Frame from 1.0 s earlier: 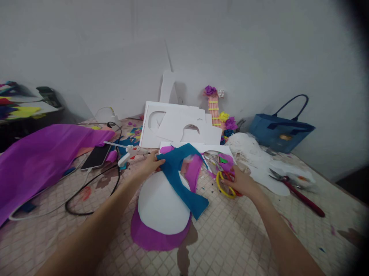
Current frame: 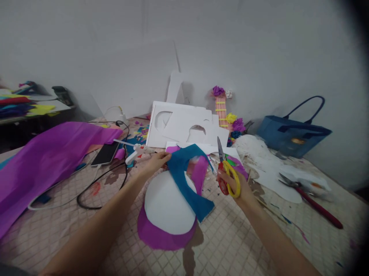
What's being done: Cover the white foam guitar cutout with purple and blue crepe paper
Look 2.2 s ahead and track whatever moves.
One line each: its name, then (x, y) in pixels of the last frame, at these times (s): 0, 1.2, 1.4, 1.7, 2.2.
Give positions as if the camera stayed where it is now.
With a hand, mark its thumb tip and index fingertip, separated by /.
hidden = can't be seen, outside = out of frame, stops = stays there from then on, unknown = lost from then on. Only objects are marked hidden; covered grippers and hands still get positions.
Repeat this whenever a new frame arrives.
scissors with red and yellow handles: (224, 167) (212, 174) (202, 184) (216, 178) (221, 176)
blue crepe paper piece: (181, 176) (185, 174) (185, 175) (193, 169) (197, 163)
left hand: (173, 157)/(173, 157) (172, 157)/(177, 156) (172, 157)/(176, 156) (174, 152)/(175, 150) (195, 140)/(195, 137)
right hand: (217, 171)/(222, 173) (206, 182)/(214, 178) (194, 196)/(205, 186) (208, 189)/(218, 180) (213, 183)/(219, 181)

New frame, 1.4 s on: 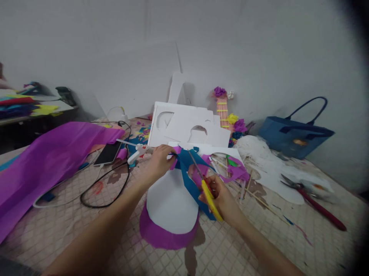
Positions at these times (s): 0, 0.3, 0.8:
scissors with red and yellow handles: (204, 184) (218, 178) (223, 176)
blue crepe paper piece: (187, 175) (195, 169) (199, 163)
left hand: (174, 157)/(178, 156) (176, 152)/(177, 150) (197, 140)/(197, 137)
right hand: (196, 195)/(207, 186) (210, 189)/(220, 180) (215, 183)/(221, 182)

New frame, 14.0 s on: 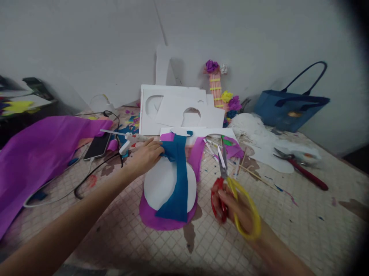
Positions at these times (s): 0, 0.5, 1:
scissors with red and yellow handles: (227, 184) (184, 151) (197, 154)
blue crepe paper piece: (180, 175) (174, 177) (175, 182)
left hand: (162, 154)/(163, 156) (153, 166)/(157, 170) (176, 170)/(174, 157)
right hand: (218, 189)/(215, 198) (180, 158)/(184, 152) (188, 161)/(195, 160)

